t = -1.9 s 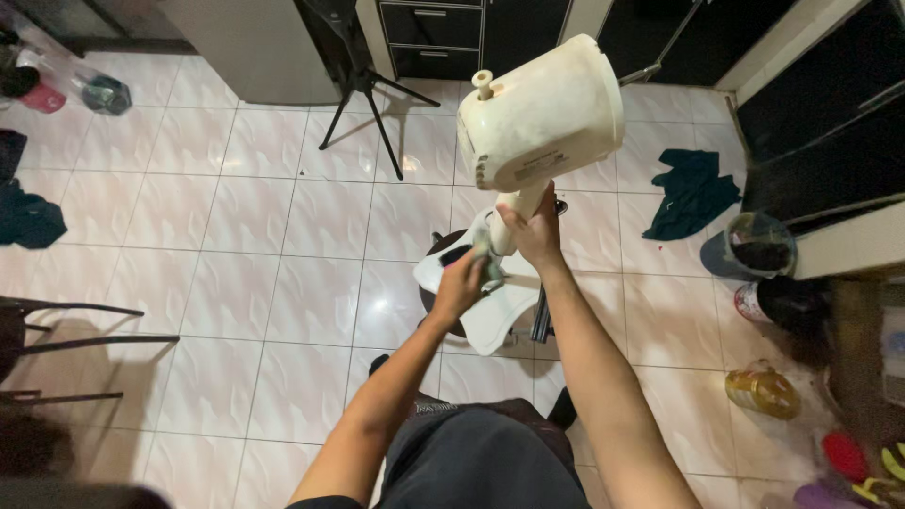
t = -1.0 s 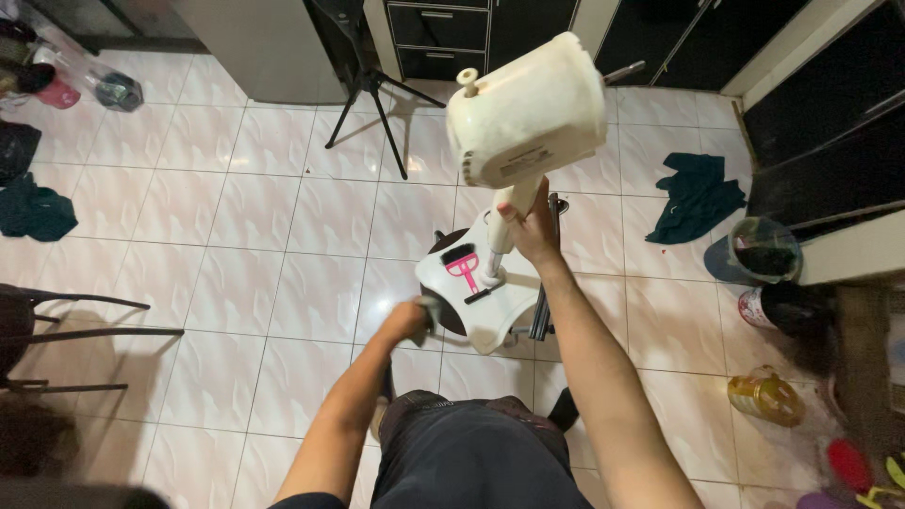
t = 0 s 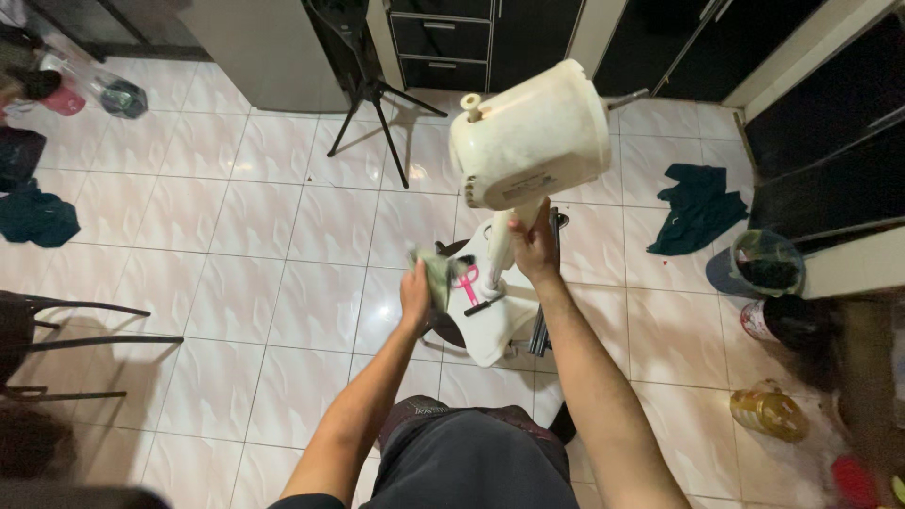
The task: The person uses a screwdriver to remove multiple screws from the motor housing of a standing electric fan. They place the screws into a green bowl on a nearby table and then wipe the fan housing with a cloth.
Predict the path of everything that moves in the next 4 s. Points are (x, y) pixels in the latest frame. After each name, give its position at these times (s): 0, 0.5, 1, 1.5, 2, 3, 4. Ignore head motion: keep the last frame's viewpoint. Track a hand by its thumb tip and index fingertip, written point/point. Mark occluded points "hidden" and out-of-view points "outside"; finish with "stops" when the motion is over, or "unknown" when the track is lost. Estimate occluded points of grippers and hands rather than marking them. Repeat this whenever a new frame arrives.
light green cleaning cloth: (437, 276) (506, 234) (507, 238) (498, 251) (502, 240) (508, 242) (584, 309)
left hand: (422, 259)/(438, 271) (501, 249)/(496, 216) (496, 212)/(512, 199) (496, 238)/(490, 209) (507, 218)/(504, 202) (502, 218)/(499, 197) (503, 248)/(496, 210)
right hand: (510, 220)/(529, 189) (519, 217)/(533, 185) (522, 220)/(536, 187) (519, 220)/(534, 191) (523, 220)/(532, 189) (520, 221)/(535, 192) (614, 304)/(597, 290)

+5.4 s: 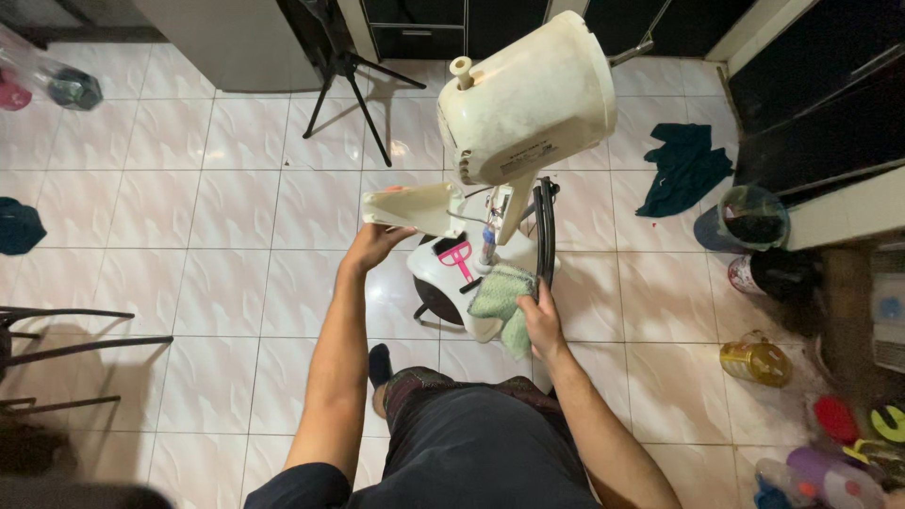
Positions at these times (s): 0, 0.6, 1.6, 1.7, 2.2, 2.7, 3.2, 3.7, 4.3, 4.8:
light green cleaning cloth: (503, 303) (425, 222) (442, 196) (381, 180) (436, 317) (379, 204) (399, 228) (409, 250) (409, 218) (422, 263)
cream plastic fan neck cover: (413, 208) (397, 239) (401, 218) (423, 217) (408, 243) (406, 241) (411, 257) (398, 218) (400, 223) (396, 217)
left hand: (413, 230)/(400, 188) (386, 254)/(378, 220) (350, 208)/(387, 179) (356, 205)/(394, 177) (350, 229)/(392, 201) (355, 244)/(389, 221) (375, 251)/(383, 229) (340, 218)/(378, 189) (355, 207)/(393, 187) (343, 210)/(384, 185)
right hand: (520, 297)/(517, 276) (403, 227)/(401, 226) (447, 229)/(443, 203) (403, 222)/(388, 197) (444, 302)/(432, 299) (378, 255)/(373, 217) (413, 196)/(409, 197) (431, 268)/(405, 249) (440, 238)/(411, 225) (437, 255)/(423, 247)

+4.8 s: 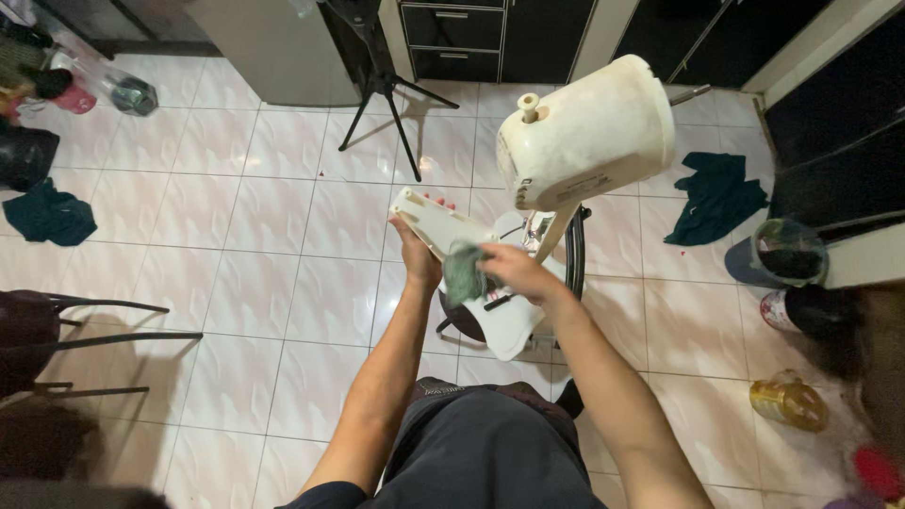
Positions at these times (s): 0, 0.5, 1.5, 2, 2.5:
light green cleaning cloth: (464, 273) (461, 229) (481, 261) (493, 201) (483, 270)
cream plastic fan neck cover: (440, 226) (450, 220) (461, 232) stops
left hand: (391, 218)/(430, 194) (405, 217)/(438, 192) (413, 222)/(445, 199) (416, 224)/(450, 204) (429, 231)/(460, 208)
right hand: (479, 266)/(466, 257) (454, 250)/(438, 224) (486, 284)/(475, 275) (493, 224)/(500, 202) (496, 243)/(486, 227)

